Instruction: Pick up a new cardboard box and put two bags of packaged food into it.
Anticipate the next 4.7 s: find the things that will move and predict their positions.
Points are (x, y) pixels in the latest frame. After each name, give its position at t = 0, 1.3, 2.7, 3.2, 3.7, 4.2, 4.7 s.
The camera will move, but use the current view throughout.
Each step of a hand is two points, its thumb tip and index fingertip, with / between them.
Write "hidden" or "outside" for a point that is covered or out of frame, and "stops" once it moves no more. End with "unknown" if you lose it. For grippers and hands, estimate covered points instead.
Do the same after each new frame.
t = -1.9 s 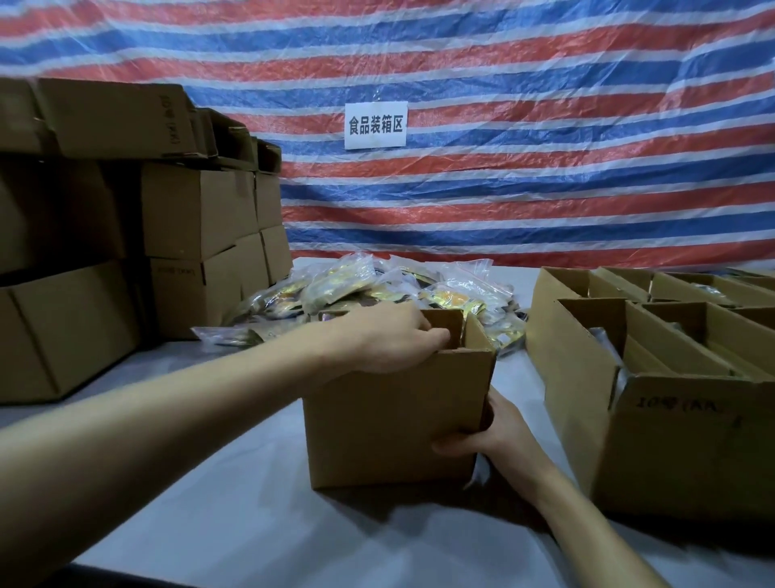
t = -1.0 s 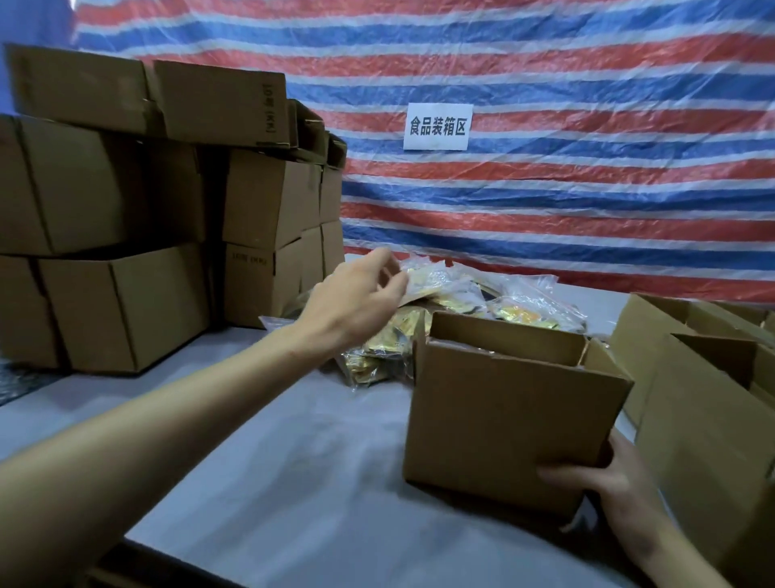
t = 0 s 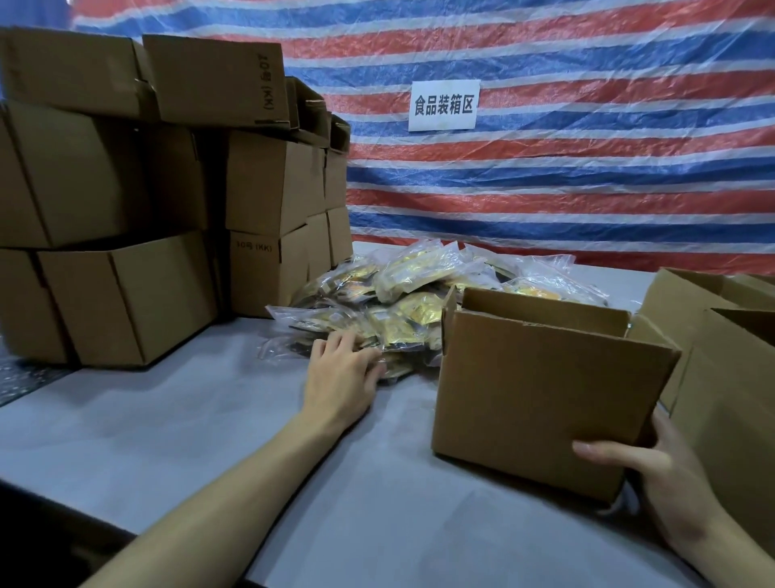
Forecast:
open cardboard box: (547, 390) (538, 393) (534, 393) (531, 397) (522, 405) (518, 410) (515, 414)
clear zip bag of gold food packets: (387, 333) (407, 351) (352, 326) (373, 317) (457, 239) (537, 163) (583, 204)
left hand: (383, 366)/(377, 362) (402, 397)/(386, 353) (332, 264)/(349, 257) (350, 200)/(348, 207) unknown
right hand: (584, 484)/(586, 390) (582, 475)/(579, 387) (582, 469)/(583, 370) (585, 477)/(580, 375) (581, 489)/(573, 391) stops

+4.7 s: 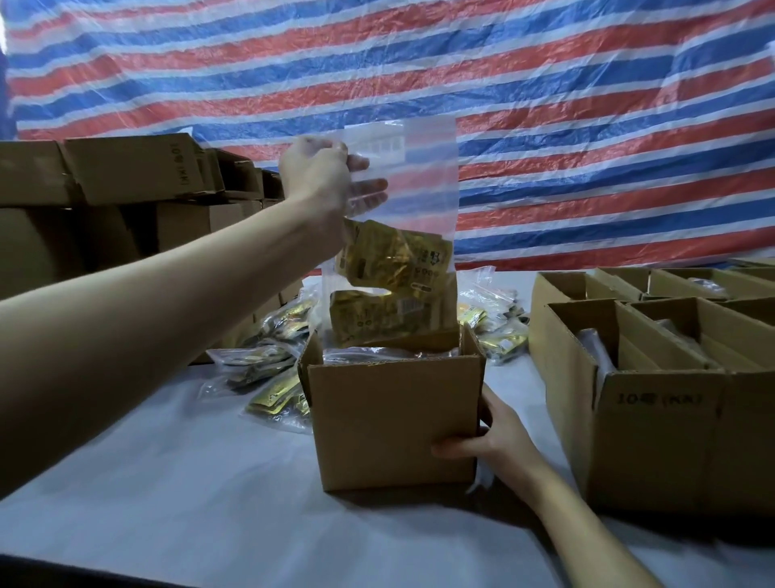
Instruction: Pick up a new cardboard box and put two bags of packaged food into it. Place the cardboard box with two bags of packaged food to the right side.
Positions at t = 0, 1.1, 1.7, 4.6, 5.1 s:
open cardboard box: (394, 412) (392, 414) (394, 412) (384, 416) (375, 423)
clear zip bag of gold food packets: (392, 249) (403, 320) (399, 348) (415, 349) (414, 357)
left hand: (337, 157)/(342, 151) (378, 280)/(382, 290) (343, 359)/(343, 362) unknown
right hand: (436, 459)/(437, 384) (437, 461)/(436, 390) (437, 461)/(435, 391) (430, 455)/(435, 386) (423, 469)/(451, 383)

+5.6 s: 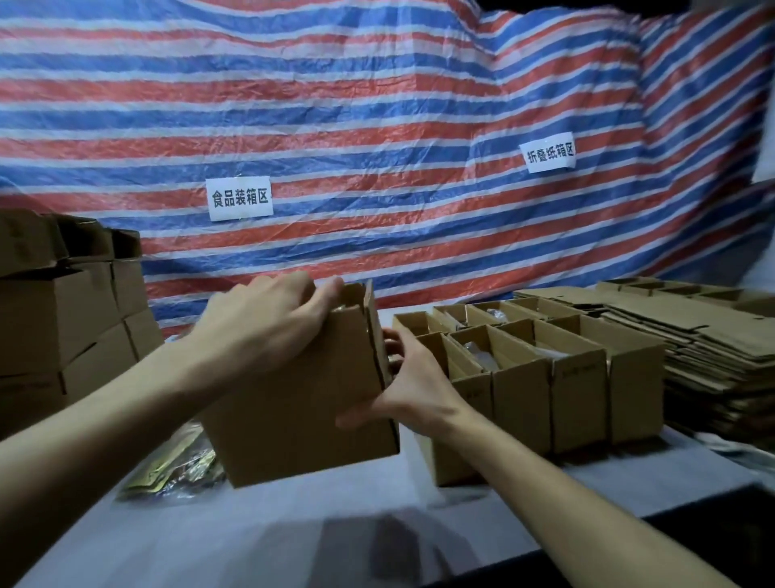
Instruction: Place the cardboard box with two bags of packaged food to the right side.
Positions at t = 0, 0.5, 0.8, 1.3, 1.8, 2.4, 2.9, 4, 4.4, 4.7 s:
open cardboard box: (303, 394) (508, 251) (608, 264) (584, 286) (597, 282) (604, 285) (606, 285) (585, 290) (583, 290) (604, 279)
left hand: (345, 267)/(322, 300) (480, 300)/(451, 250) (500, 383)/(476, 343) (500, 379)/(481, 350) (498, 382)/(480, 351) (496, 383)/(478, 350) (495, 384)/(477, 350) (496, 384)/(477, 350) (493, 386)/(476, 350) (492, 388)/(477, 351)
right hand: (340, 414)/(370, 325) (527, 273)/(595, 223) (597, 279)/(681, 257) (575, 323)/(650, 280) (580, 301)/(664, 279) (586, 302)/(671, 284) (588, 299)/(669, 281) (575, 328)/(652, 284) (580, 334)/(651, 292) (588, 301)/(665, 287)

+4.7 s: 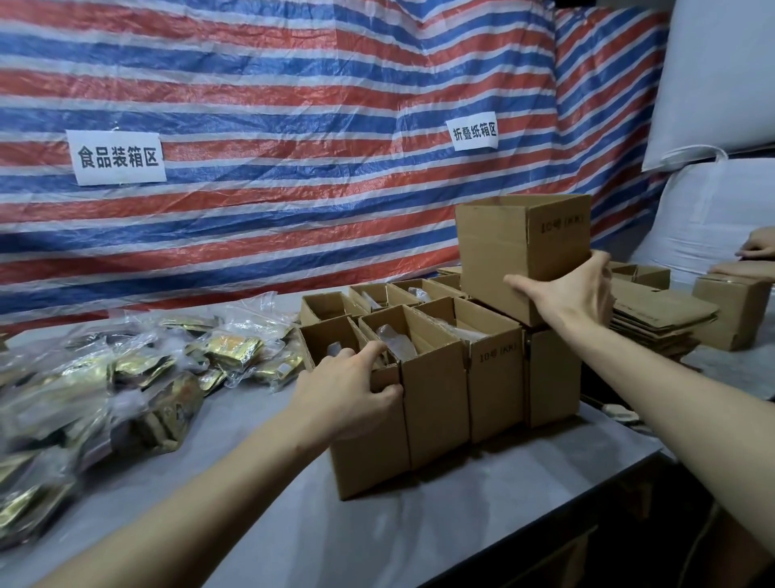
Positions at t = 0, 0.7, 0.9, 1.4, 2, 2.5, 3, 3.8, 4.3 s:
right hand: (507, 275)/(581, 259) (513, 270)/(586, 263) (510, 273)/(584, 261) (509, 277)/(585, 258) (519, 284)/(596, 257) (512, 298)/(586, 258) (507, 302)/(587, 257) (512, 304)/(583, 258) (502, 302)/(574, 262)

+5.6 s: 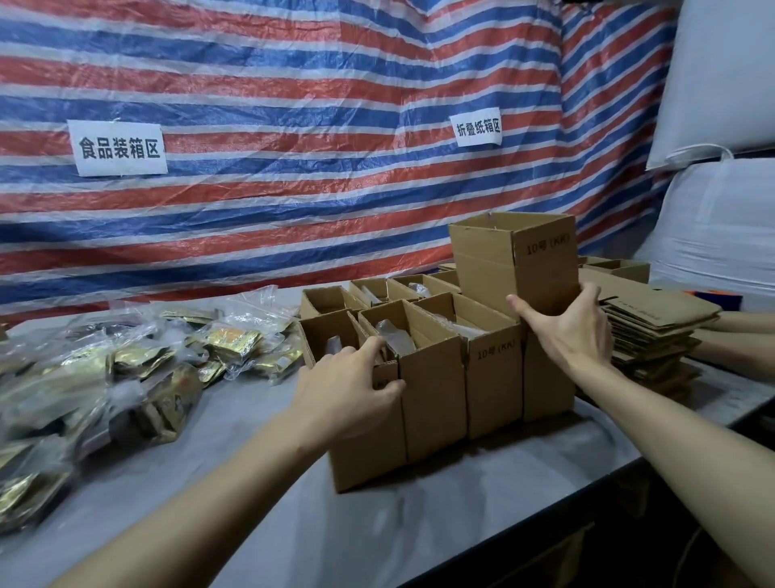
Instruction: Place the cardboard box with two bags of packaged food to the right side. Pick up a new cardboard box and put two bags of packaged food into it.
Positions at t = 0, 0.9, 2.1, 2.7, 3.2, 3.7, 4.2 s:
open cardboard box: hidden hidden outside outside outside outside (1, 531)
left hand: (405, 375)/(385, 331) (389, 343)/(371, 311) outside outside outside outside outside
right hand: (511, 297)/(573, 289) (459, 288)/(472, 260) outside outside outside outside (98, 392)/(126, 410)

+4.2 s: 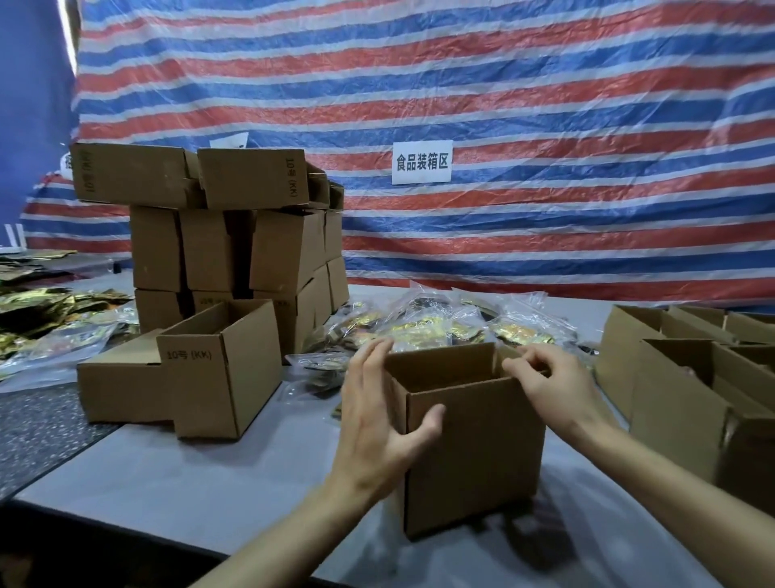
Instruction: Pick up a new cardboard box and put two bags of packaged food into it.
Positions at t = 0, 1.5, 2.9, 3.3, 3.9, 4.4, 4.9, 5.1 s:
open cardboard box: (463, 436) (556, 421) (533, 409) (525, 397) (513, 377) (503, 361) stops
clear zip bag of gold food packets: hidden (398, 405) (417, 318) (437, 320) (469, 324) (497, 327) (479, 328) (488, 335)
left hand: (444, 410)/(403, 340) (395, 383)/(399, 380) (379, 253)/(396, 265) unknown
right hand: (504, 358)/(519, 379) (579, 424)/(567, 392) (561, 444)/(544, 400) unknown

